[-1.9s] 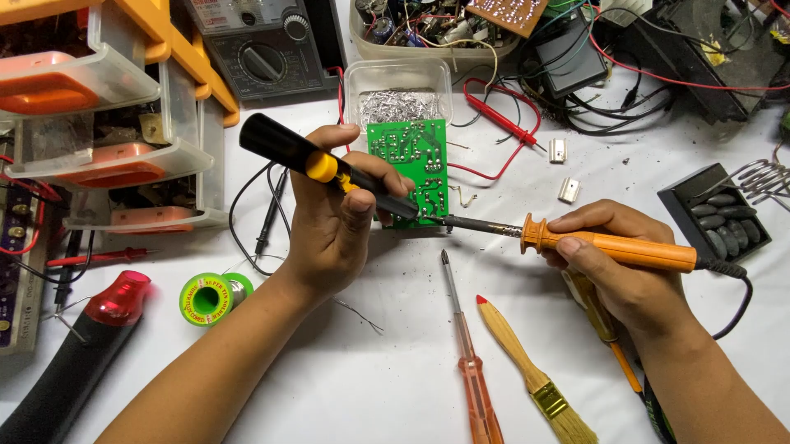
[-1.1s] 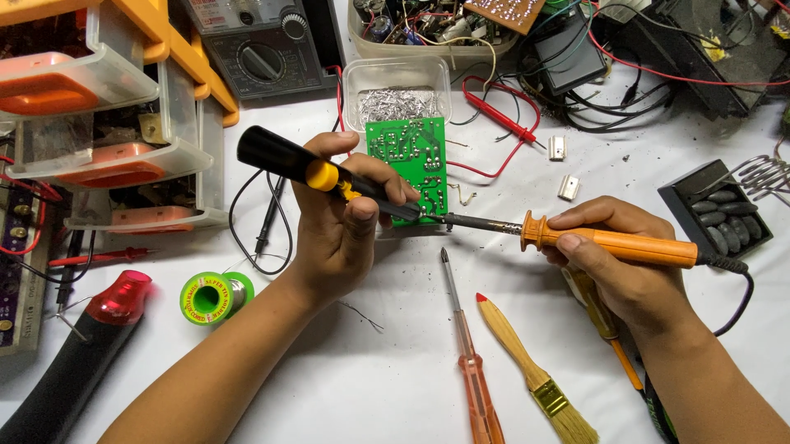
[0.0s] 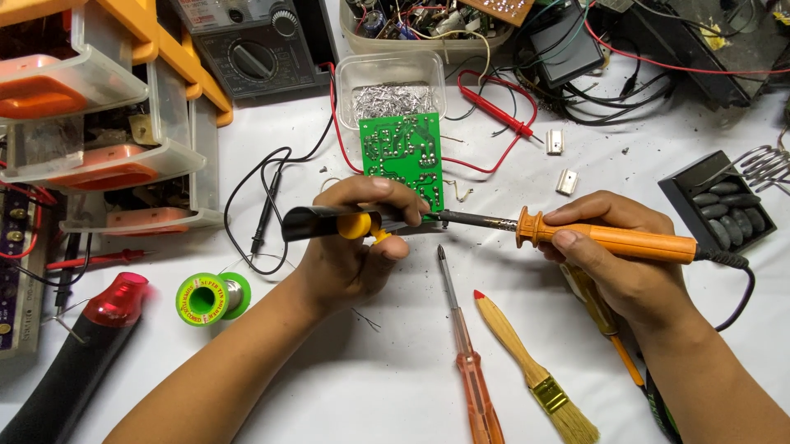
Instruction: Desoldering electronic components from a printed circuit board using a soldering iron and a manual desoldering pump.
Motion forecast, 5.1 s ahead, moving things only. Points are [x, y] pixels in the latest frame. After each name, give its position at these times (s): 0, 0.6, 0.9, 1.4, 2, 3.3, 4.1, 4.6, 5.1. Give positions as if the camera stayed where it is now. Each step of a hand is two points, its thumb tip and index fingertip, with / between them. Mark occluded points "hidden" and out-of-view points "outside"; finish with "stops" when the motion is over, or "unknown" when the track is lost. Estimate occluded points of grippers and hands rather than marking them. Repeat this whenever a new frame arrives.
orange soldering iron: [565, 234] [580, 230] [582, 226] [586, 225] [582, 230] [586, 229] [584, 229] [568, 232] [564, 231]
black and yellow desoldering pump: [358, 223] [318, 202] [266, 105] outside outside [357, 120] [327, 113] [345, 125] [348, 125]
left hand: [393, 249]/[383, 193] [353, 223]/[342, 180] [294, 115]/[284, 75] outside/[340, 20] outside [387, 158]/[394, 128] [352, 143]/[356, 117] [374, 158]/[370, 134] [377, 157]/[375, 132]
right hand: [558, 236]/[550, 223] [576, 224]/[565, 218] [578, 222]/[567, 213] [580, 224]/[569, 216] [575, 228]/[563, 221] [586, 225]/[573, 218] [583, 223]/[570, 220] [564, 231]/[554, 221] [560, 233]/[550, 221]

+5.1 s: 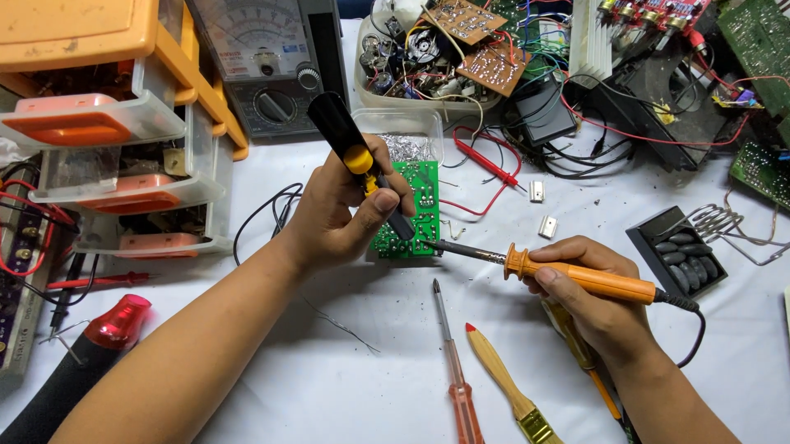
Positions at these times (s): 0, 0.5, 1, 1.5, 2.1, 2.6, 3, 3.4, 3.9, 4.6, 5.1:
orange soldering iron: [546, 270] [546, 271] [546, 270] [545, 271] [544, 271] [544, 270] [544, 271] [578, 257] stops
black and yellow desoldering pump: [365, 169] [361, 166] [370, 173] [381, 244] [385, 262] [385, 263] [389, 267] [363, 240] [304, 65] [363, 37] [338, 39]
left hand: [389, 198]/[387, 176] [388, 196]/[383, 174] [394, 205]/[394, 174] [419, 266]/[406, 231] [422, 285]/[414, 251] [424, 289]/[416, 254] [427, 290]/[419, 256] [402, 262]/[396, 234] [325, 66]/[316, 44] outside/[376, 38] outside/[350, 29]
right hand: [542, 271]/[534, 260] [540, 271]/[534, 262] [542, 271]/[534, 260] [542, 270]/[532, 260] [540, 271]/[532, 259] [540, 271]/[532, 260] [540, 271]/[531, 260] [579, 255]/[570, 249] [581, 252]/[569, 246] [577, 257]/[566, 251] [576, 255]/[562, 246]

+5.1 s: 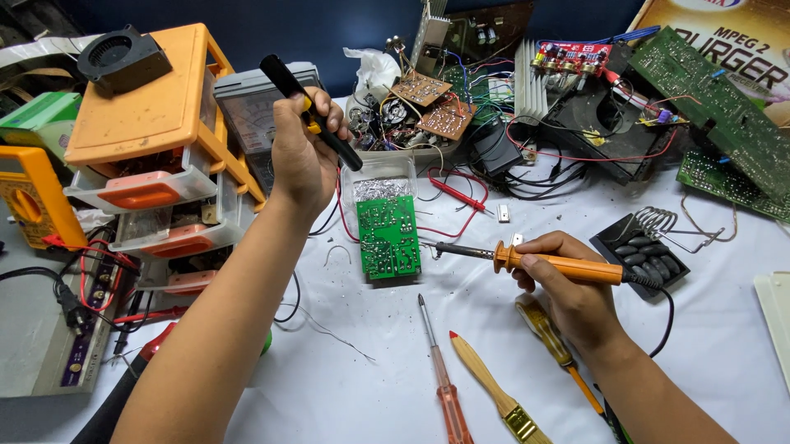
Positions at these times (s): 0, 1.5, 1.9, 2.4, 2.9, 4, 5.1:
orange soldering iron: [527, 261] [526, 263] [526, 261] [510, 277] stops
black and yellow desoldering pump: [314, 115] [321, 119] [322, 118] [333, 208] [339, 223] [338, 220] [340, 231]
left hand: [296, 92]/[322, 107] [312, 100]/[331, 116] [343, 124]/[343, 111] [350, 230]/[354, 211] [355, 243]/[357, 222] [354, 242]/[359, 222] [358, 251]/[360, 231]
right hand: [522, 256]/[514, 252] [524, 260]/[516, 256] [524, 260]/[515, 256] [506, 277]/[500, 270] stops

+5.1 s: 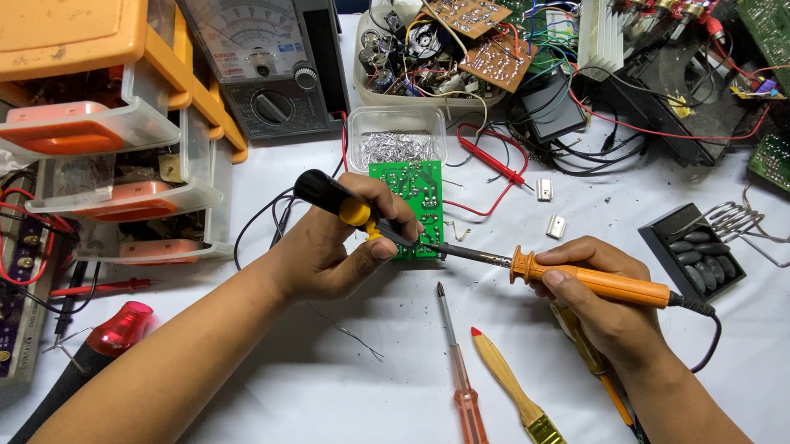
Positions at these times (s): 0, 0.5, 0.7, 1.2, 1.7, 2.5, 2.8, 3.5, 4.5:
orange soldering iron: [552, 274] [553, 275] [552, 274] [552, 274] [554, 275] [581, 262] [583, 265] [578, 265] [569, 270]
black and yellow desoldering pump: [362, 215] [365, 215] [366, 215] [369, 216] [373, 219] [339, 46] [381, 45] [350, 37] [394, 179]
left hand: [387, 247]/[387, 216] [390, 247]/[390, 214] [390, 247]/[390, 214] [394, 248]/[394, 215] [394, 243]/[396, 216] outside/[349, 49] outside/[387, 41] outside/[360, 22] [418, 210]/[421, 182]
right hand: [549, 272]/[542, 264] [549, 274]/[542, 265] [547, 272]/[541, 266] [548, 274]/[541, 264] [549, 273]/[542, 265] [580, 259]/[569, 253] [583, 262]/[572, 257] [577, 263]/[567, 256] [567, 265]/[558, 263]

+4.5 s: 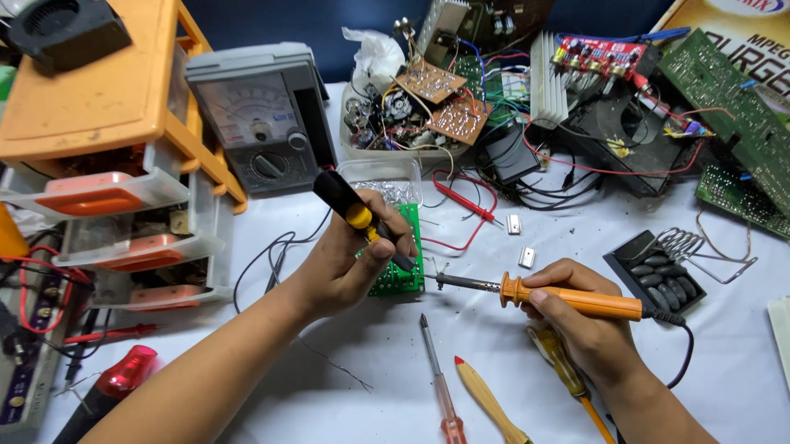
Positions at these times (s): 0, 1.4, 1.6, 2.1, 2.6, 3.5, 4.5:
black and yellow desoldering pump: [365, 222] [366, 211] [367, 211] [367, 214] [368, 220] [368, 242] [350, 312]
left hand: [385, 247]/[389, 223] [384, 234]/[389, 215] [387, 236]/[389, 216] [388, 238]/[390, 213] [390, 243]/[392, 225] [395, 267]/[389, 242] [384, 328]/[369, 293]

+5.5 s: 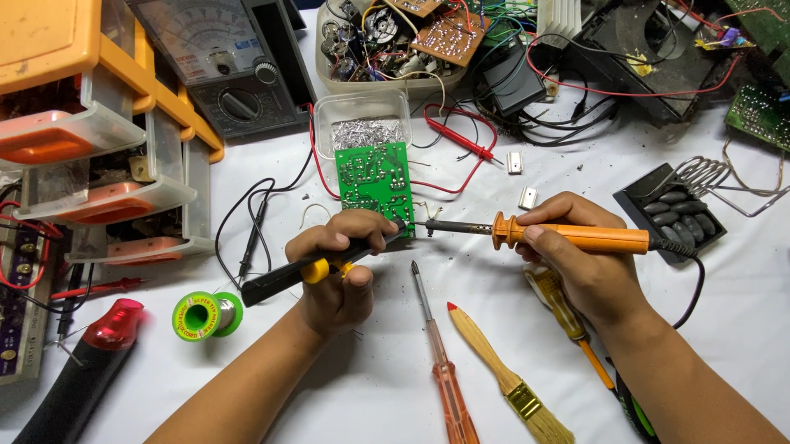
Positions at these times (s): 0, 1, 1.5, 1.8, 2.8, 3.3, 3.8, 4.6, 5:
orange soldering iron: [536, 234] [539, 232] [555, 223] [556, 226] [549, 227] stops
black and yellow desoldering pump: [326, 264] [330, 256] [242, 119] [267, 72] [263, 38] [269, 50] [265, 56] [258, 53] [274, 61]
left hand: [356, 278]/[345, 246] [361, 263]/[350, 246] [261, 119]/[249, 98] [141, 42]/[283, 77] [285, 30]/[289, 23] [178, 21]/[286, 57] [251, 43]/[276, 58] [157, 27]/[278, 66] [247, 35]/[288, 64]
right hand: [529, 232]/[521, 227] [535, 226]/[526, 222] [556, 217]/[547, 215] [555, 218]/[545, 218] [547, 222]/[538, 220] stops

